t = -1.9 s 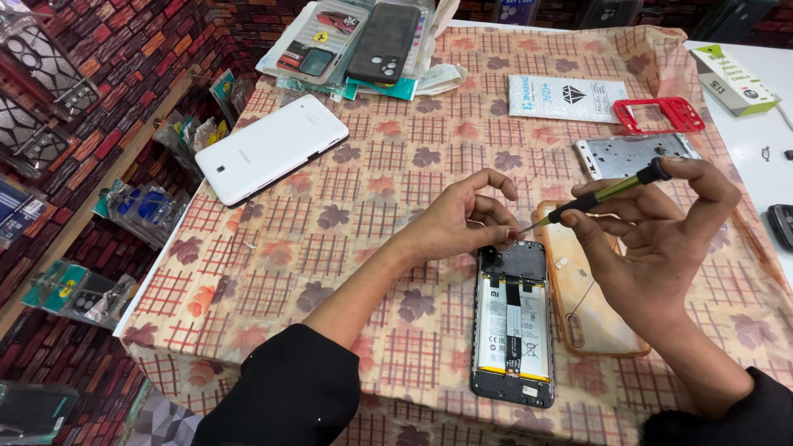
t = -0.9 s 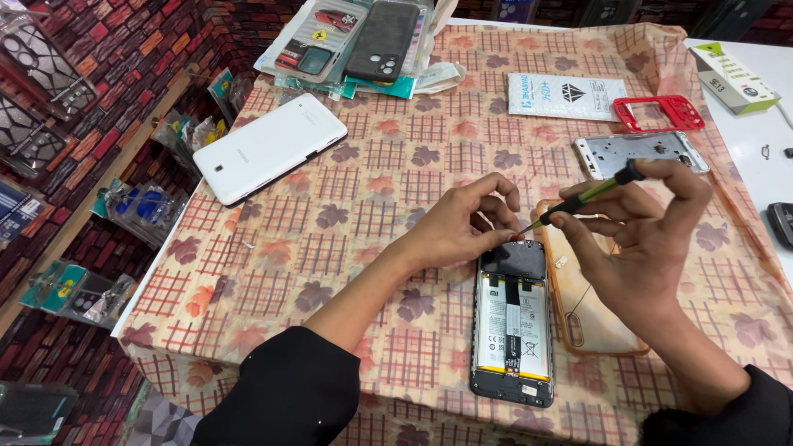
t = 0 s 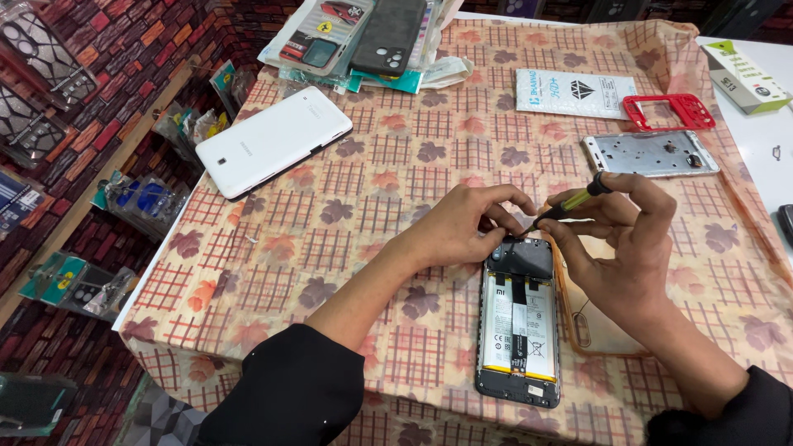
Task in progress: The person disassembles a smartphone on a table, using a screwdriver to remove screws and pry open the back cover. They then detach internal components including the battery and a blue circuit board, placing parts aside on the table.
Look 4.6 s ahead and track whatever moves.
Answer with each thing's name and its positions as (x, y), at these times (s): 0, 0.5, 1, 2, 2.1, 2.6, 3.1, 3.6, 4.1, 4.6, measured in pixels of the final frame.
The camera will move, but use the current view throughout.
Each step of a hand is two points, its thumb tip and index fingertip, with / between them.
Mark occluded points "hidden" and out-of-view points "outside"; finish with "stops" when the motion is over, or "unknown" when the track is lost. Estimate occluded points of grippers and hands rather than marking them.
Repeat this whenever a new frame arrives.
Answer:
green and black screwdriver: (566, 206) (564, 208) (554, 203) (537, 217) (552, 209) (543, 215) (623, 182) (605, 206) (597, 204) (569, 219)
black smartphone with exposed battery: (519, 322) (519, 322) (519, 322) (519, 322) (519, 322) (515, 321) (519, 318) (510, 301) (503, 291) (504, 290)
left hand: (498, 233)/(528, 211) (496, 234)/(531, 211) (498, 232)/(533, 208) (502, 244)/(533, 208) (502, 250)/(535, 207) (500, 266)/(535, 209) (493, 267)/(545, 197) (493, 253)/(525, 179) (471, 202)/(481, 150) (494, 280)/(514, 162)
right hand: (552, 221)/(609, 181) (550, 224)/(603, 185) (546, 230)/(590, 182) (536, 233)/(578, 197) (537, 224)/(593, 185) (530, 237)/(580, 197) (595, 194)/(687, 145) (599, 197)/(647, 138) (594, 197)/(637, 142) (559, 224)/(603, 173)

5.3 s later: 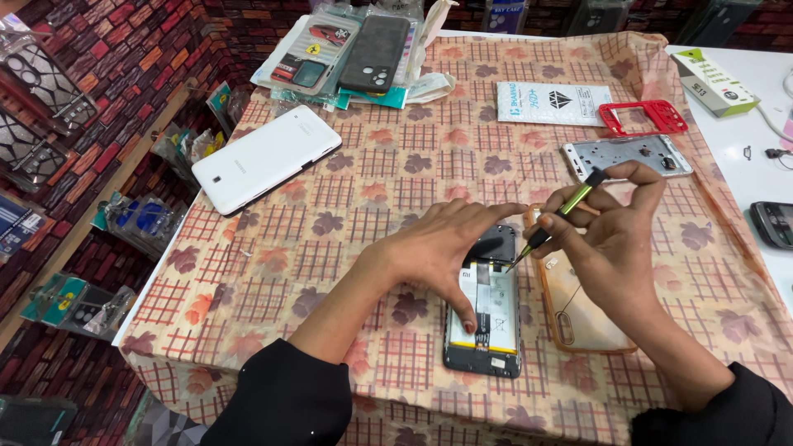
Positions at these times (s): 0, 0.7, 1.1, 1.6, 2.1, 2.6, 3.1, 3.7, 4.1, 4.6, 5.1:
green and black screwdriver: (558, 217) (573, 206) (563, 214) (564, 215) (563, 220) (564, 219) (553, 230) (547, 232) (550, 231) (571, 245) (466, 288)
black smartphone with exposed battery: (484, 299) (464, 310) (460, 319) (452, 282) (432, 190) (441, 145) stops
white tablet back cover: (266, 159) (266, 159) (266, 159) (266, 159) (266, 159) (266, 160) (270, 165) (272, 197) (361, 220) (374, 195) (294, 129)
tablet body with blue circuit board: hidden hidden hidden hidden hidden hidden hidden (288, 210) (345, 248) (349, 259) (349, 259)
left hand: (462, 335)/(520, 209) (431, 325)/(483, 211) (427, 330)/(464, 245) (411, 299)/(423, 223) (418, 221)/(378, 145) (331, 162)/(275, 116) (317, 189)/(262, 138) (290, 243)/(267, 168) (381, 264)/(356, 177) (394, 240)/(365, 160) (348, 162)/(263, 88)
right hand: (550, 217)/(603, 178) (562, 209)/(620, 167) (551, 219)/(602, 176) (552, 220)/(603, 177) (550, 222)/(601, 178) (552, 224)/(597, 177) (542, 236)/(576, 183) (533, 241)/(563, 189) (535, 242)/(563, 187) (572, 235)/(614, 205) (492, 300)/(514, 285)

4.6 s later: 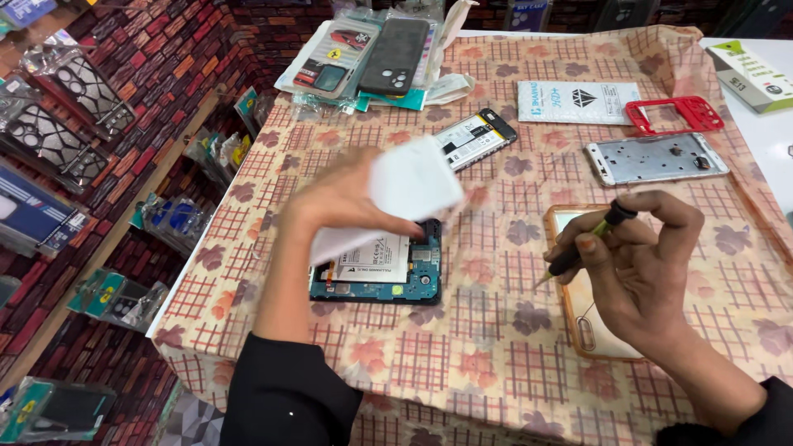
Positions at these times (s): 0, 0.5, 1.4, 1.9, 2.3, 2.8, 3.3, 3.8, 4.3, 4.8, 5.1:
green and black screwdriver: (582, 245) (477, 290) (482, 293) (527, 301) (525, 293) (547, 276) (528, 265) (567, 292) (575, 274) (573, 276) (565, 270)
white tablet back cover: (384, 198) (306, 137) (216, 106) (338, 136) (364, 202) (365, 209) stops
tablet body with blue circuit board: (365, 260) (365, 260) (375, 268) (458, 308) (469, 311) stops
left hand: (405, 242)/(377, 163) (360, 166)/(277, 98) (161, 101)/(220, 73) (367, 162)/(347, 100) (401, 242)/(372, 162) (466, 316)/(492, 215) (507, 375)/(517, 277) (507, 366)/(532, 278) (520, 324)/(536, 284) (517, 305)/(535, 281) (511, 343)/(528, 278)
right hand: (584, 236)/(625, 204) (503, 301)/(524, 286) (494, 306)/(479, 288) (518, 304)/(519, 304) (517, 296)/(515, 300) (549, 245)/(529, 264) (527, 286)/(538, 269) (555, 313)/(557, 287) (568, 283)/(564, 266) (566, 283)/(565, 264) (550, 292)/(552, 269)

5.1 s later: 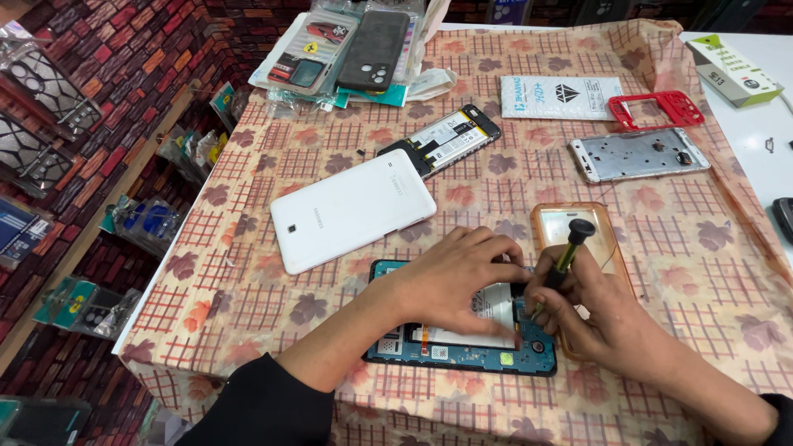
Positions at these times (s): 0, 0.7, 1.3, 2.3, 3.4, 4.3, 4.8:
green and black screwdriver: (558, 273) (564, 264) (573, 252) (563, 259) (538, 310) (549, 313) (547, 318)
left hand: (504, 348)/(519, 280) (487, 374)/(531, 266) (489, 377)/(524, 275) (481, 367)/(524, 281) (431, 314)/(473, 247) (449, 336)/(478, 250) (448, 333)/(478, 249)
right hand: (543, 295)/(544, 272) (544, 287)/(560, 255) (555, 267)/(563, 241) (552, 283)/(546, 261) (544, 321)/(529, 313) (554, 314)/(542, 312) (550, 318)/(538, 317)

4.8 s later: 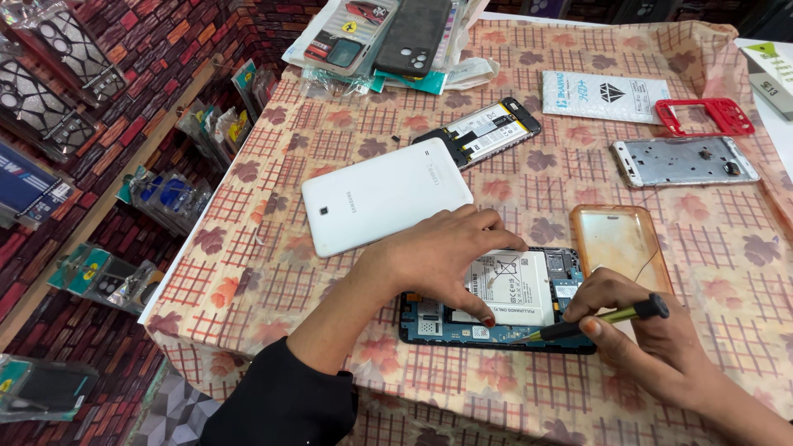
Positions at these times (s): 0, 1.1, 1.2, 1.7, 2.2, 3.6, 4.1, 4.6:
green and black screwdriver: (590, 323) (582, 323) (579, 324) (582, 326) (579, 324) (607, 318) (555, 407) (545, 400)
left hand: (482, 329)/(518, 246) (483, 330)/(518, 246) (482, 330)/(518, 246) (485, 330)/(518, 248) (485, 331)/(519, 248) (490, 321)/(511, 247) (491, 307)/(511, 246) (492, 309)/(510, 243)
right hand: (595, 323)/(580, 321) (591, 328)/(568, 324) (586, 329)/(564, 324) (586, 329)/(564, 328) (587, 329)/(560, 324) (616, 318)/(593, 315) (583, 439)/(597, 426) (583, 433)/(587, 410)

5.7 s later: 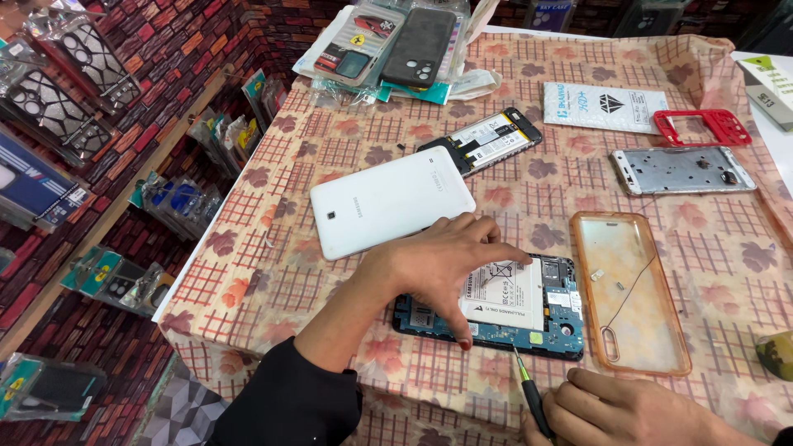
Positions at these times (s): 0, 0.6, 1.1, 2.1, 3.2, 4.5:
green and black screwdriver: (532, 395) (532, 406) (528, 394) (556, 386) (545, 374) (536, 374)
left hand: (456, 352)/(524, 263) (480, 331)/(523, 263) (516, 292)/(525, 252) (503, 431)/(496, 410) (507, 419)/(504, 393) (442, 341)/(430, 296)
right hand: (582, 426)/(548, 410) (587, 430)/(558, 406) (554, 410)/(543, 404) (570, 394)/(574, 381) (564, 395)/(547, 383) (555, 406)/(533, 381)

